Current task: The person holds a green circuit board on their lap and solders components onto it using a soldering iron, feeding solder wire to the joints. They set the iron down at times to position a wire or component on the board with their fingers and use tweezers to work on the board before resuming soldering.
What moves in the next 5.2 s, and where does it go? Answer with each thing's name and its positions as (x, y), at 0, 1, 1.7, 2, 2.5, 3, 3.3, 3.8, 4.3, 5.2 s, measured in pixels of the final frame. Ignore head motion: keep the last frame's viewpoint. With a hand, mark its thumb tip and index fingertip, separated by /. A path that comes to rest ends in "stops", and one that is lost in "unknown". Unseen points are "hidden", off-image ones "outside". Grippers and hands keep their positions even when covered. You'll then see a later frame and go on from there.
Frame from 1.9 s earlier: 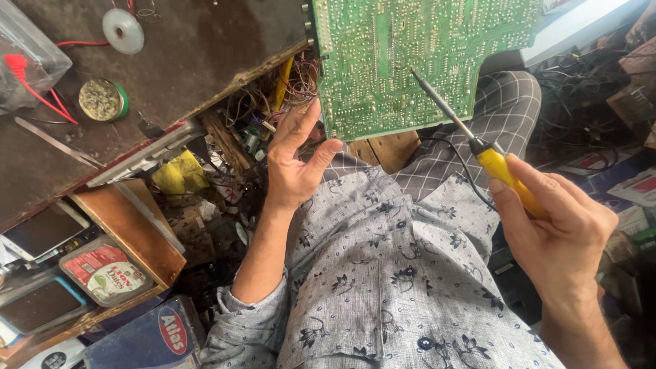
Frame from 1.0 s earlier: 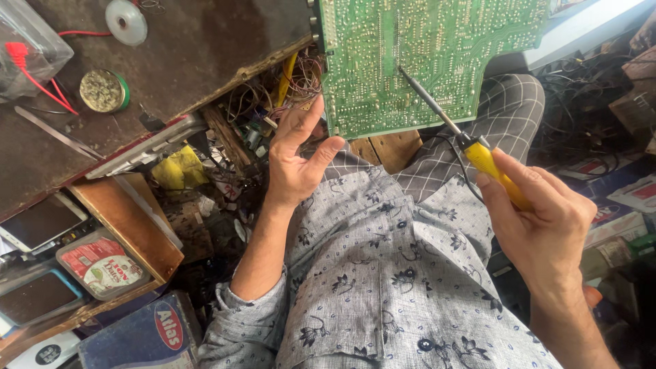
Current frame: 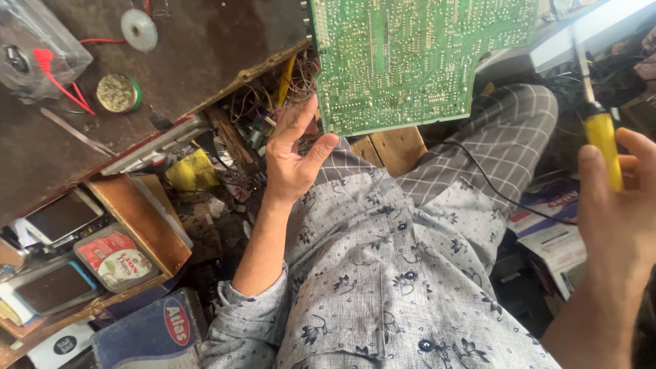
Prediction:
green circuit board: (408, 49) outside outside outside outside outside outside (360, 5) (369, 28) (373, 27)
metal tweezers: (77, 132) (77, 132) (76, 107) (5, 157) (487, 147) outside outside outside (537, 60) (376, 112)
left hand: (337, 140)/(317, 97) (277, 156)/(242, 135) (96, 117)/(49, 111) (39, 165)/outside (417, 201)/(411, 174) (404, 143)/(391, 123) (352, 137)/(327, 122) (236, 98)/(205, 55) (270, 111)/(214, 78) (297, 96)/(200, 65)
right hand: (581, 155)/(607, 137) (361, 32)/(359, 18) (493, 89)/(495, 83) (541, 181)/(544, 167) (517, 81)/(447, 91) outside outside outside (603, 17)/(542, 54) (350, 95)/(374, 96)

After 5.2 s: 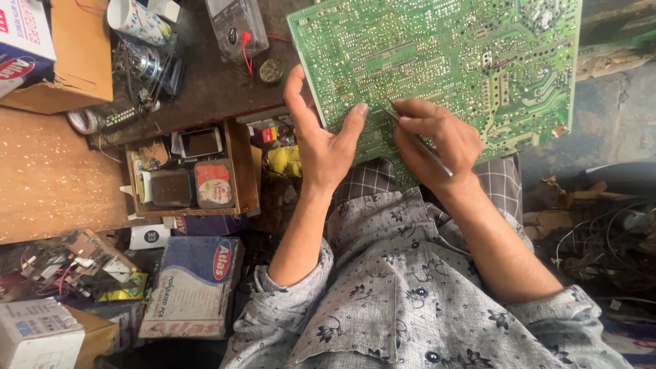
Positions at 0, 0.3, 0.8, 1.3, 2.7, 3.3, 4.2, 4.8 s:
green circuit board: (436, 77) (439, 74) (436, 73) (434, 65) (424, 70) (433, 61) (430, 67) (426, 73)
metal tweezers: (418, 141) (412, 134) (422, 121) (433, 134) (397, 126) (424, 128) stops
left hand: (359, 107)/(305, 65) (358, 108)/(305, 67) (360, 109)/(304, 68) (373, 102)/(314, 56) (362, 112)/(304, 76) (377, 106)/(316, 63) (371, 109)/(310, 68) (365, 114)/(307, 75)
right hand: (397, 118)/(411, 121) (394, 110)/(410, 117) (404, 95)/(420, 107) (412, 97)/(435, 110) (378, 100)/(393, 113) (400, 99)/(422, 112) (401, 100)/(418, 114) (394, 103)/(413, 115)

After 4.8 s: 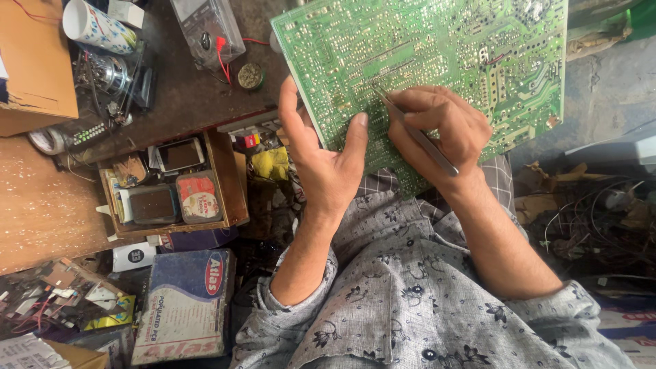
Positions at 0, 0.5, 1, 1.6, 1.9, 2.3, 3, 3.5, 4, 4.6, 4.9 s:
left hand: (359, 117)/(296, 80) (359, 119)/(296, 83) (358, 119)/(293, 85) (355, 121)/(293, 86) (353, 121)/(290, 84) (352, 121)/(290, 88) stops

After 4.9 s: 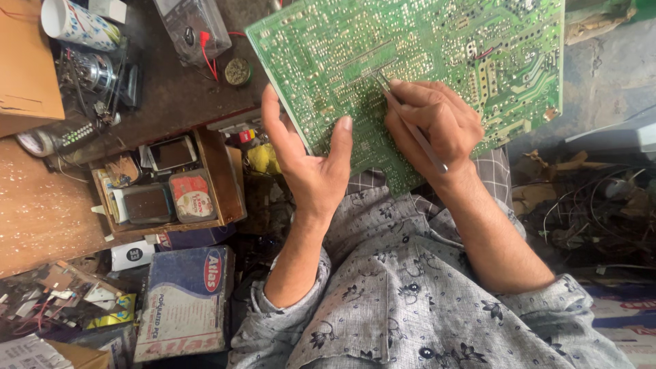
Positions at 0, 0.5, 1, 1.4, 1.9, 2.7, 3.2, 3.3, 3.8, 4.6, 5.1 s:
green circuit board: (410, 67) (407, 66) (400, 69) (397, 68) (395, 68) (400, 65) (401, 66) (401, 64) (402, 65) (406, 57) (418, 58)
metal tweezers: (412, 123) (450, 131) (517, 168) (418, 136) (417, 119) (427, 119) (432, 118) (438, 117) (434, 116) (625, 167) outside
left hand: (342, 121)/(276, 89) (336, 120)/(271, 88) (339, 121)/(290, 86) (353, 126)/(290, 91) (354, 127)/(290, 89) (352, 128)/(289, 94) (349, 128)/(287, 92) (349, 128)/(287, 89) (347, 128)/(287, 94) (334, 85)/(286, 45) (338, 94)/(284, 63)
right hand: (387, 97)/(408, 111) (422, 100)/(443, 104) (487, 149)/(505, 141) (396, 116)/(409, 114) (401, 98)/(414, 106) (404, 92)/(422, 102) (411, 93)/(427, 103) (414, 90)/(430, 101) (412, 91)/(429, 102) (603, 120)/(587, 130) (643, 40)/(628, 50)

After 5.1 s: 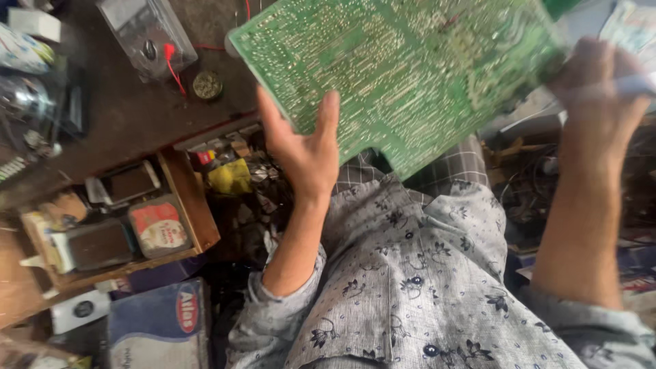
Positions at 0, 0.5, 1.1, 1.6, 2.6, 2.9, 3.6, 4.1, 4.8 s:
green circuit board: (400, 56) (427, 15) (422, 27) (422, 27) (422, 27) (422, 27) (422, 27) (412, 65) (400, 58)
yellow-handled soldering iron: hidden hidden hidden hidden hidden hidden (440, 143) (558, 104) (476, 104)
metal tweezers: (620, 87) (408, 82) (229, 78) (226, 79) (221, 80) stops
piece of solder wire: hidden hidden hidden hidden hidden hidden (272, 85) (327, 112) (407, 149)
red multimeter lead: (247, 10) hidden hidden outside outside outside (275, 46) stops
left hand: (331, 94)/(271, 67) (393, 89)/(345, 61) (158, 116)/(142, 111) (270, 11)/(261, 15) outside outside (289, 59)/(291, 56) (316, 117)/(315, 111) (393, 153)/(401, 140)
right hand: (585, 31)/(570, 41) outside/(457, 13) (231, 93)/(266, 85) (391, 159)/(402, 156) (364, 97)/(364, 92) (364, 96)/(363, 91) (445, 135)/(435, 137) (520, 136)/(520, 131) (417, 151)/(451, 128)

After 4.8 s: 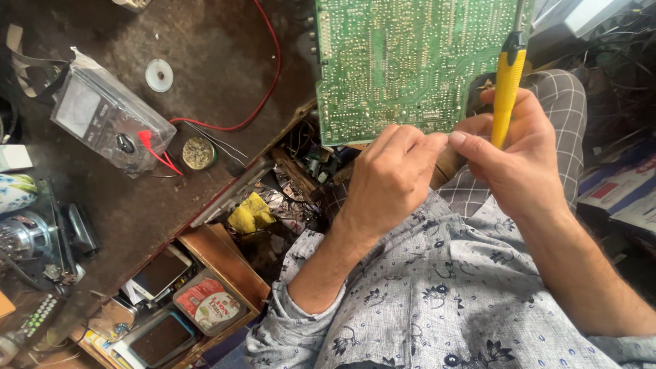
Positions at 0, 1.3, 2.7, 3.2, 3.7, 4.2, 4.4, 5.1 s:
yellow-handled soldering iron: (511, 59) (497, 150) (523, 130) (581, 38) (548, 44) (548, 50) (551, 61) (547, 48)
piece of solder wire: (448, 138) (369, 89) (375, 84) (384, 75) (385, 75) (384, 79) (384, 82) (385, 75)
left hand: (436, 150)/(443, 134) (362, 97)/(352, 98) (366, 91)/(357, 93) (373, 82)/(362, 86) (374, 79)/(363, 83) (374, 80)/(364, 89) (373, 83)/(364, 92) (377, 77)/(366, 85)
right hand: (459, 135)/(486, 95) (509, 168)/(523, 147) (533, 151)/(553, 124) (619, 63)/(630, 42) (591, 64)/(597, 38) (590, 73)/(592, 48) (587, 83)/(591, 58) (588, 70)/(588, 45)

